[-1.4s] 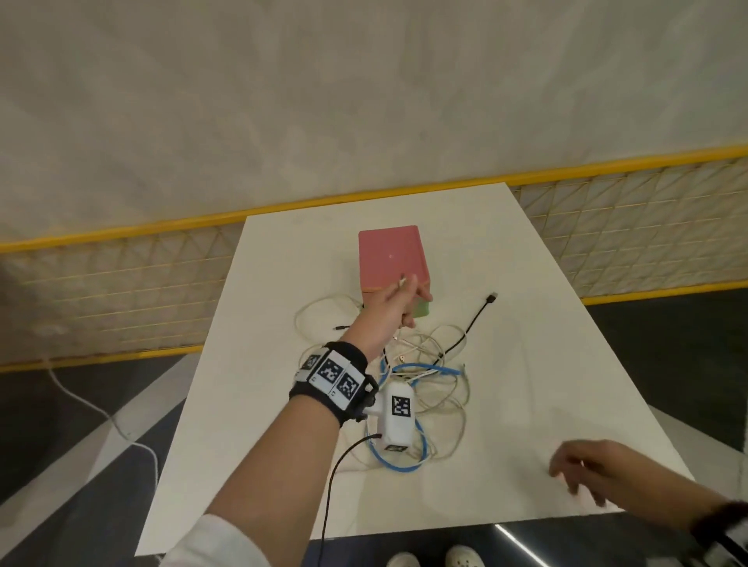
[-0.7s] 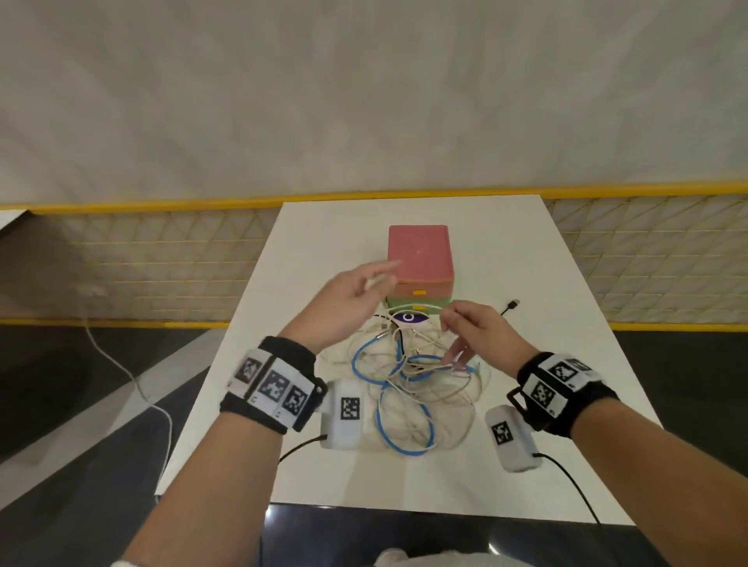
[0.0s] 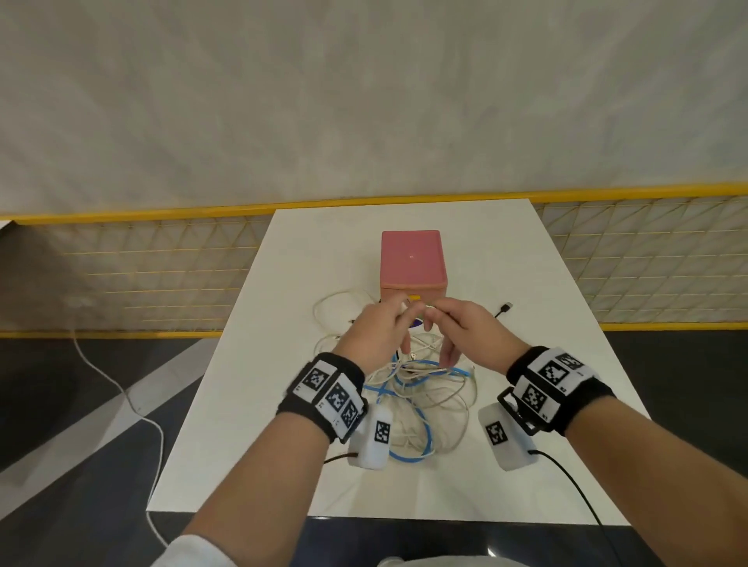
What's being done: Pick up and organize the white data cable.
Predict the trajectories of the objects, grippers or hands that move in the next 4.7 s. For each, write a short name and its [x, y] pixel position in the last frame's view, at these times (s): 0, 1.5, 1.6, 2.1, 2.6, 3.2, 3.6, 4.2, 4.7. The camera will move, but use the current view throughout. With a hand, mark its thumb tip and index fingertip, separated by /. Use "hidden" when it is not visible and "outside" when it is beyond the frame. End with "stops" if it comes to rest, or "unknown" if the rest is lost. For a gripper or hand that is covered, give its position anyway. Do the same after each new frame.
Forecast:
white data cable: [421, 311] [410, 320] [414, 306] [412, 310] [409, 332] [406, 312] [401, 300] [335, 306] [328, 310]
left hand: [423, 305]/[421, 314] [415, 312]/[402, 320] [402, 285]/[391, 296] [397, 285]/[385, 298] [420, 313]/[419, 303] [411, 302]/[405, 311] [391, 288]/[383, 298] [354, 326]/[362, 333] [354, 352]/[363, 355]
right hand: [429, 310]/[430, 330] [421, 321]/[421, 340] [427, 327]/[428, 346] [432, 333]/[438, 351] [428, 333]/[425, 347] [424, 309]/[409, 313] [422, 329]/[418, 338] [388, 396]/[391, 399] [415, 411]/[401, 408]

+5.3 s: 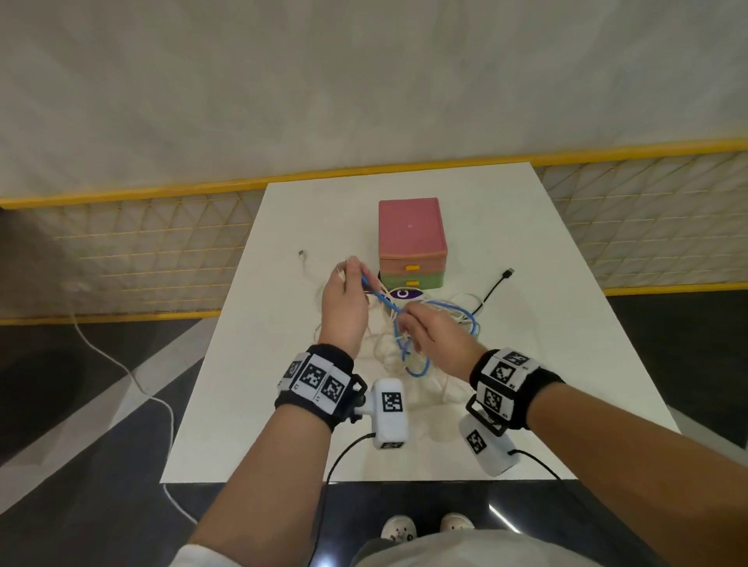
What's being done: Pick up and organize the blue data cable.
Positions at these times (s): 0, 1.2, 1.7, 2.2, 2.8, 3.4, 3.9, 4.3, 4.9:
blue data cable: [400, 318] [411, 245] [410, 248] [316, 292] [318, 282] [295, 280] [295, 268] [292, 266] [318, 268]
white data cable: hidden hidden hidden hidden hidden hidden [403, 349] [399, 338] [411, 290]
left hand: [350, 257]/[369, 275] [374, 223]/[366, 240] [391, 227]/[380, 237] [421, 257]/[405, 263] [419, 281]/[407, 288] [353, 263]/[355, 279] [378, 254]/[361, 276] [367, 248]/[349, 278] [403, 231]/[409, 252]
right hand: [402, 315]/[404, 330] [445, 275]/[438, 288] [435, 273]/[428, 284] [422, 268]/[413, 278] [425, 291]/[423, 300] [409, 273]/[382, 256] [409, 319]/[412, 325] [413, 316]/[410, 314] [407, 274]/[415, 264]

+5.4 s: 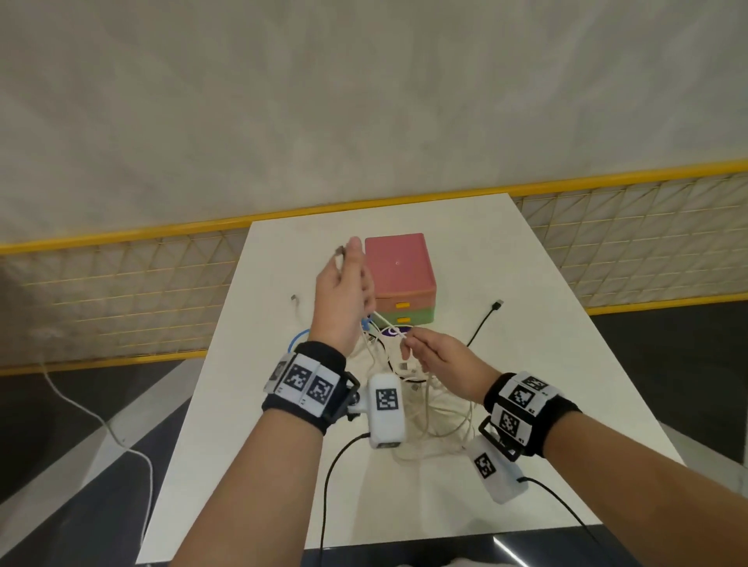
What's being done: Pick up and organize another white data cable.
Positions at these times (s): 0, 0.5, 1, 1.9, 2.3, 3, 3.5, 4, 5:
blue data cable: [299, 336] [350, 349] [355, 346] [338, 349] [308, 356] [310, 354] [307, 354] [351, 350] [299, 345]
white data cable: [392, 325] [396, 318] [398, 295] [379, 291] [415, 343] [420, 341] [337, 323] [316, 335] [264, 364]
white data cable: hidden hidden hidden hidden [440, 409] [440, 409] [440, 409] [422, 378] [404, 356]
left hand: [357, 241]/[361, 274] [373, 250]/[376, 242] [358, 246]/[348, 259] [315, 228]/[306, 263] [427, 331]/[411, 344] [418, 333]/[412, 340] [411, 341]/[402, 350] [352, 252]/[345, 265] [392, 292]/[393, 298]
right hand: [409, 338]/[407, 358] [435, 330]/[441, 348] [443, 320]/[444, 339] [444, 336]/[447, 355] [425, 330]/[415, 348] [432, 336]/[430, 354] [436, 355]/[431, 357] [451, 342]/[438, 343] [391, 341]/[391, 341]

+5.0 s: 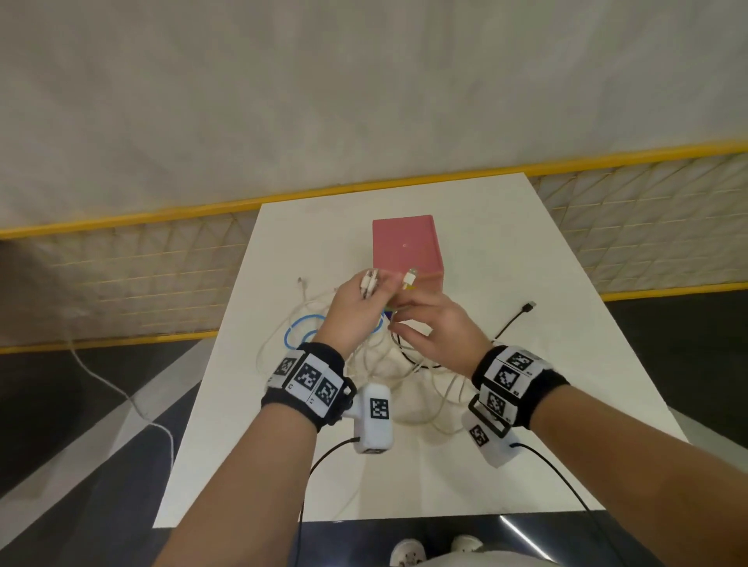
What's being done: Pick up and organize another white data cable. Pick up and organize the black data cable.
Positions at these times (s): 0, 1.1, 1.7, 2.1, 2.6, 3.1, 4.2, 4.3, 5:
blue data cable: [302, 327] [354, 338] [356, 335] [313, 335] [363, 335] [312, 338] stops
white data cable: [403, 339] [411, 309] [403, 275] [429, 316] [405, 281] [404, 292] [353, 256] [411, 301] [416, 325]
left hand: [394, 275]/[396, 281] [362, 226]/[359, 240] [360, 222]/[347, 247] [443, 296]/[432, 306] [355, 239]/[343, 273] [433, 308]/[418, 309] [424, 306]/[417, 283] [415, 295]/[397, 300] [425, 327]/[406, 340]
right hand: [393, 325]/[394, 324] [439, 315]/[438, 331] [453, 316]/[450, 333] [438, 302]/[434, 315] [458, 307]/[448, 320] [442, 310]/[421, 305] [434, 309]/[417, 310] [438, 307]/[422, 305] [440, 329]/[431, 315]

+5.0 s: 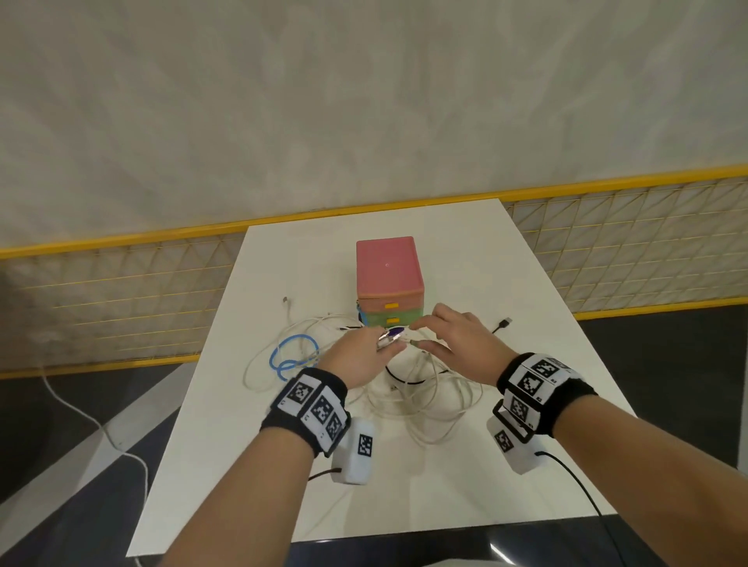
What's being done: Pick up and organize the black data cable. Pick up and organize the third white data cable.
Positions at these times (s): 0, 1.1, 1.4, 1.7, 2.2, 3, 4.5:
blue data cable: [293, 354] [332, 352] [279, 344] [281, 343] [302, 327] [336, 352] [296, 353]
white data cable: [395, 336] [307, 288] [305, 287] [299, 286] hidden hidden [311, 291]
white data cable: [435, 407] [394, 392] [369, 355] [369, 352] [369, 331] [373, 289] [403, 326]
left hand: [405, 340]/[388, 353] [309, 314]/[313, 334] [343, 302]/[354, 313] [347, 268]/[354, 269] [306, 216]/[299, 228] [316, 242]/[309, 237] [410, 327]/[402, 324]
right hand: [420, 341]/[411, 328] [391, 361]/[393, 365] [386, 366]/[383, 368] [396, 378]/[395, 377] [432, 365]/[441, 383] [429, 333]/[438, 352] [417, 326]/[414, 339]

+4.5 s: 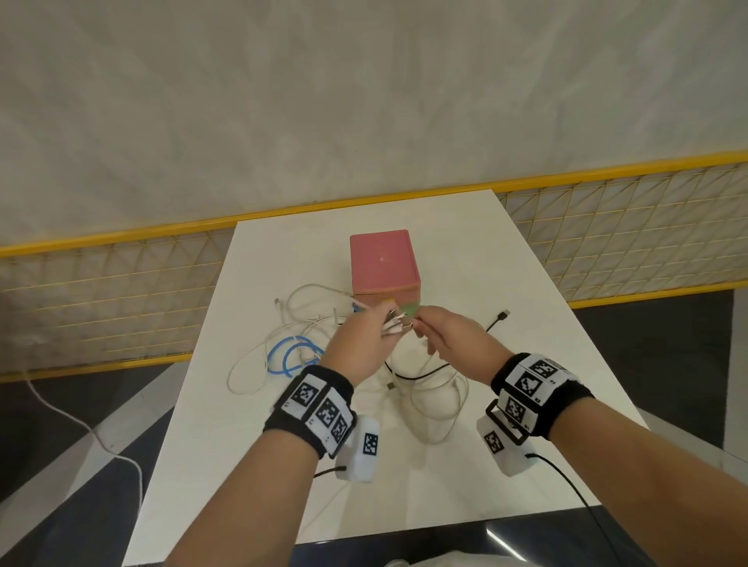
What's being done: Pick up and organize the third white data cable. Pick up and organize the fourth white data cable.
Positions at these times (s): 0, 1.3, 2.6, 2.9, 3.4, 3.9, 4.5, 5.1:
blue data cable: [292, 354] [280, 362] [332, 353] [288, 358] [286, 361] [279, 356] [290, 360] [288, 362]
white data cable: [403, 324] [242, 288] [254, 272] [254, 277] [252, 280] [256, 280] stops
white data cable: [432, 400] [429, 355] [397, 355] [407, 325] [399, 295] [387, 321] [410, 365] [425, 376]
left hand: [410, 324]/[401, 321] [352, 318]/[346, 340] [321, 263]/[317, 273] [410, 334]/[398, 340] [404, 320]/[391, 267] [361, 312]/[359, 316] [400, 350]/[399, 334] [404, 330]/[402, 317]
right hand: [417, 323]/[414, 336] [401, 413]/[405, 399] [425, 367]/[429, 385] [422, 318]/[424, 333] [409, 320]/[405, 333] [415, 318]/[412, 323] [409, 331]/[398, 343] [404, 324]/[393, 327]

